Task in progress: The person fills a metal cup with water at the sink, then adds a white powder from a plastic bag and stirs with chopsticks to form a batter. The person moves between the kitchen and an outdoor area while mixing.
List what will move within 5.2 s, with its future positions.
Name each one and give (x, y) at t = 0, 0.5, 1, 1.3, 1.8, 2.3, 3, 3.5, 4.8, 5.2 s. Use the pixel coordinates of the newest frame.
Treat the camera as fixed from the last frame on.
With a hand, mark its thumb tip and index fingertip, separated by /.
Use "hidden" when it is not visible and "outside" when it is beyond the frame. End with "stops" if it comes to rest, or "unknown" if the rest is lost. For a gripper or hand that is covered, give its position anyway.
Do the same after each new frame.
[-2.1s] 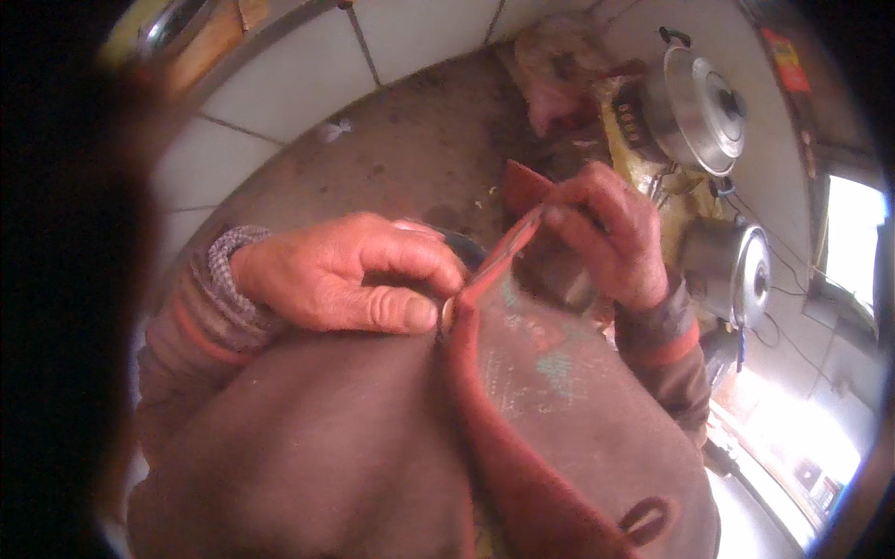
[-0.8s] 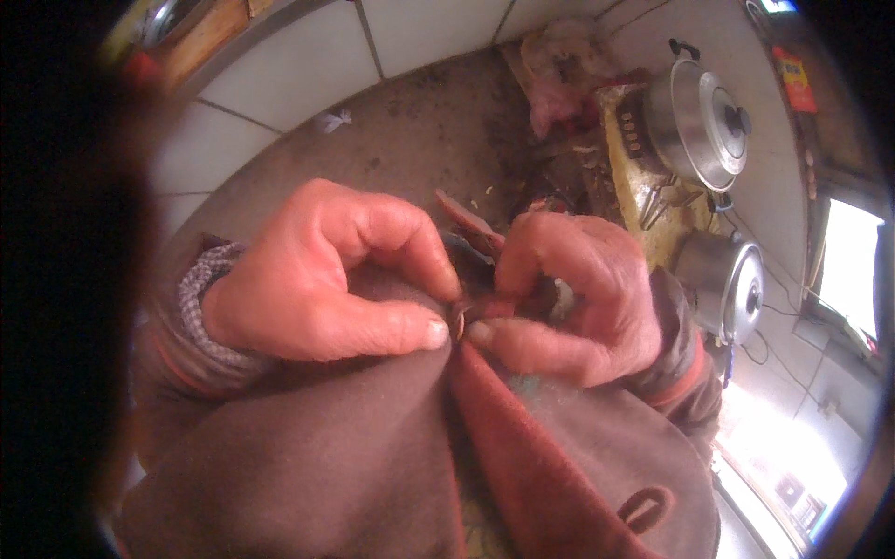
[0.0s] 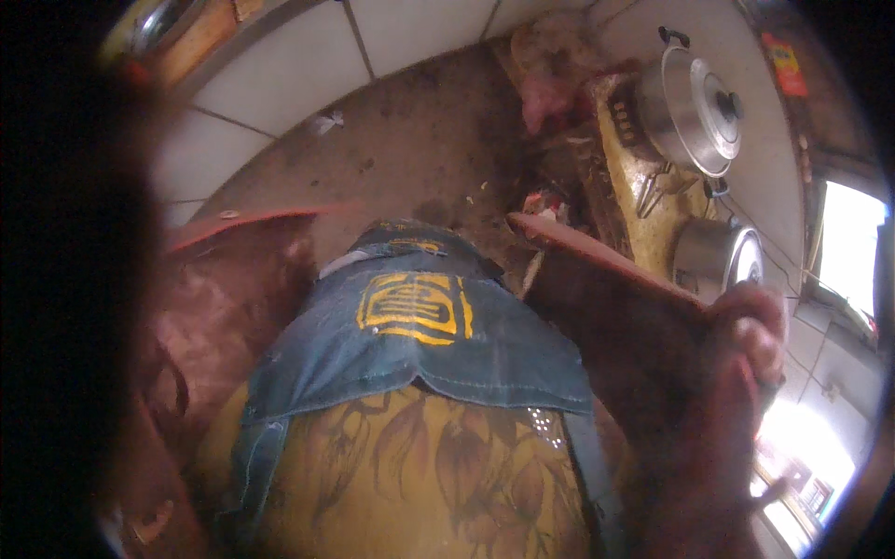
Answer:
left hand: (89, 247)/(120, 223) (366, 279)/(392, 265) (407, 284)/(420, 274) (423, 275)/(429, 268) (420, 237)/(414, 249) (412, 279)/(410, 278) (428, 302)/(423, 290) (427, 283)/(421, 274) (427, 278)/(420, 262) (436, 284)/(435, 257)
right hand: (740, 305)/(736, 292) (503, 287)/(493, 271) (478, 300)/(471, 279) (478, 268)/(463, 273) (453, 289)/(448, 273) (434, 293)/(426, 269) (466, 297)/(434, 277) (454, 265)/(458, 253) (447, 267)/(441, 241) (452, 274)/(444, 253)

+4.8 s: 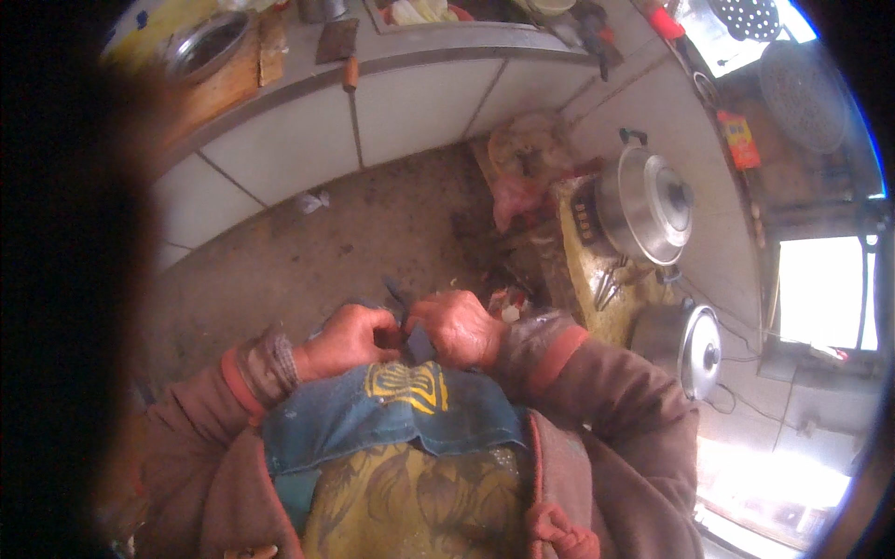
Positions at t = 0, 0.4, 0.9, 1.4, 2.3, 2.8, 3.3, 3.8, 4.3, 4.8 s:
left hand: (400, 360)/(395, 346) (408, 365)/(408, 342) (401, 367)/(396, 356) (395, 368)/(391, 359) (385, 357)/(374, 353) (375, 350)/(380, 338) (383, 314)/(378, 351) (398, 351)/(393, 353) (390, 352)/(401, 345) (381, 361)/(394, 350)
right hand: (418, 353)/(415, 330) (422, 359)/(416, 340) (418, 358)/(410, 346) (420, 355)/(416, 348) (418, 341)/(422, 341) (411, 338)/(413, 337) (451, 305)/(445, 330) (432, 383)/(431, 363) (448, 391)/(441, 364) (448, 383)/(444, 371)

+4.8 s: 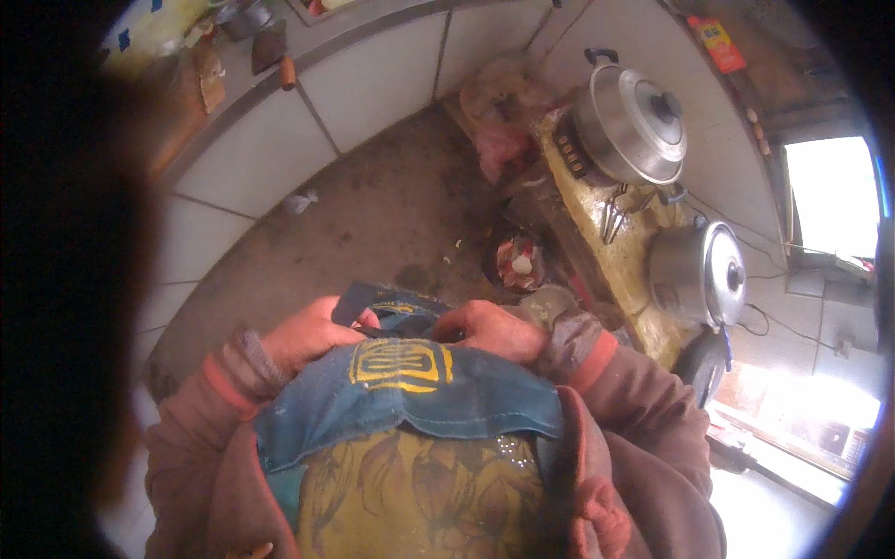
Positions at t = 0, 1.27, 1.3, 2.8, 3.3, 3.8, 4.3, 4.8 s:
left hand: (365, 347)/(380, 332) (411, 361)/(427, 342) (411, 364)/(431, 345) (389, 343)/(405, 323) (417, 361)/(417, 332) (422, 355)/(419, 327) (434, 352)/(421, 328) (415, 348)/(418, 322)
right hand: (440, 355)/(439, 342) (464, 360)/(461, 346) (460, 360)/(455, 344) (411, 354)/(415, 336) (436, 371)/(434, 348) (435, 362)/(435, 343) (443, 361)/(445, 340) (440, 351)/(441, 336)

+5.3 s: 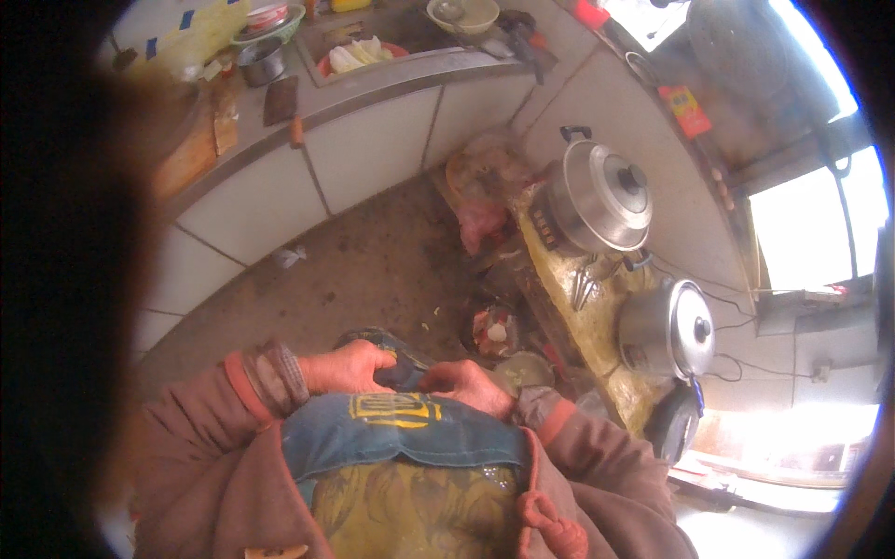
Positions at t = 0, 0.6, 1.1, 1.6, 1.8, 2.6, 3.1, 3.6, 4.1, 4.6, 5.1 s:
left hand: (393, 398)/(389, 382) (398, 399)/(408, 376) (380, 378)/(388, 362) (323, 302)/(324, 294) (330, 308)/(335, 303) (367, 338)/(367, 330) (337, 370)/(342, 357) (303, 393)/(308, 382) (285, 372)/(293, 366) (367, 407)/(371, 408) (379, 360)/(367, 369)
right hand: (423, 401)/(422, 391) (418, 400)/(415, 384) (413, 392)/(412, 385) (474, 335)/(474, 336) (487, 328)/(485, 330) (487, 327)/(483, 331) (462, 339)/(461, 343) (433, 341)/(435, 346) (423, 343)/(429, 355) (525, 394)/(515, 397) (514, 434)/(504, 434)

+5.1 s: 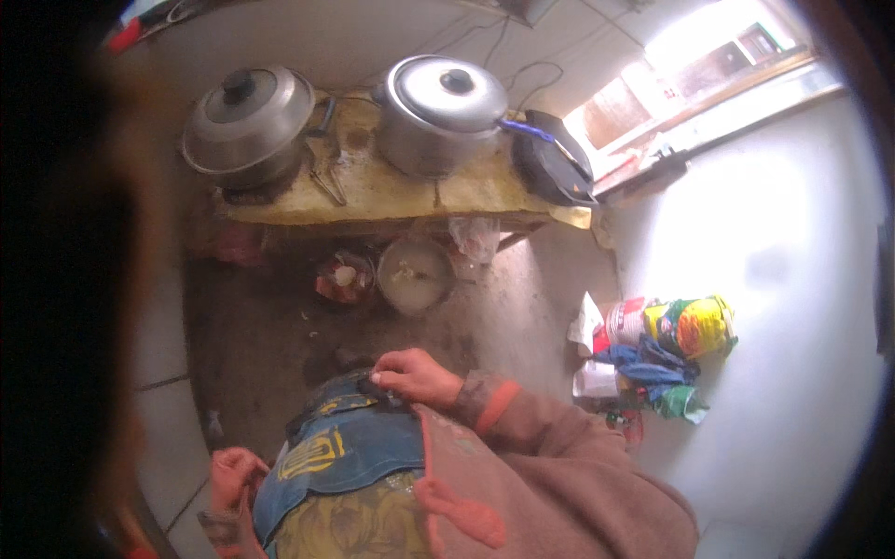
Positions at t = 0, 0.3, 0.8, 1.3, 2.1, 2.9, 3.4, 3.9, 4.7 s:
left hand: (252, 456)/(257, 469) (153, 362)/(174, 370) (287, 441)/(290, 440) (302, 434)/(303, 433) (304, 448)/(306, 446) (129, 411)/(134, 404) (104, 426)/(109, 421) (85, 415)/(87, 409) unknown
right hand: (377, 377)/(378, 380) (479, 385)/(481, 388) (446, 389)/(439, 392) (468, 396)/(467, 396) (451, 327)/(451, 324) (293, 268)/(296, 264) (111, 289)/(118, 293) (59, 387)/(66, 380) (53, 329)/(52, 341)

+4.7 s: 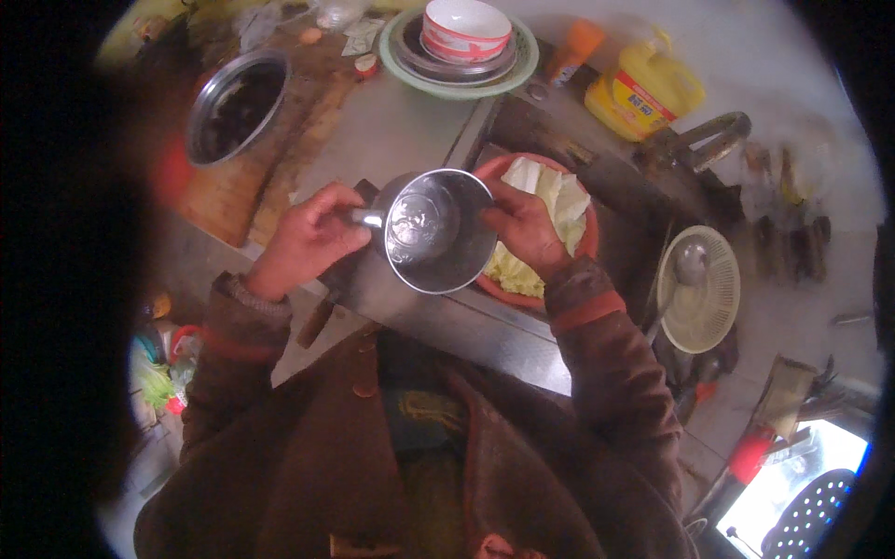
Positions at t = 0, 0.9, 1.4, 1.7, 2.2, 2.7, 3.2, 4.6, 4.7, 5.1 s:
metal cup with handle: (435, 231) (581, 217) (582, 231) (592, 228) (617, 232) (587, 200) (625, 267) (605, 197) (602, 196) (589, 212)
left hand: (361, 229)/(360, 209) (525, 236)/(518, 247) (530, 246)/(528, 252) (546, 238)/(542, 250) (571, 225)/(565, 229) (542, 202)/(533, 210) (586, 281)/(579, 269) (564, 217)/(542, 175) (561, 216)/(538, 178) (544, 229)/(538, 235)
right hand: (483, 217)/(470, 192) (630, 169)/(633, 144) (627, 159)/(625, 153) (631, 149)/(633, 146) (668, 164)/(671, 155) (701, 247)/(707, 235) (679, 349)/(686, 339) (639, 158)/(638, 155) stops

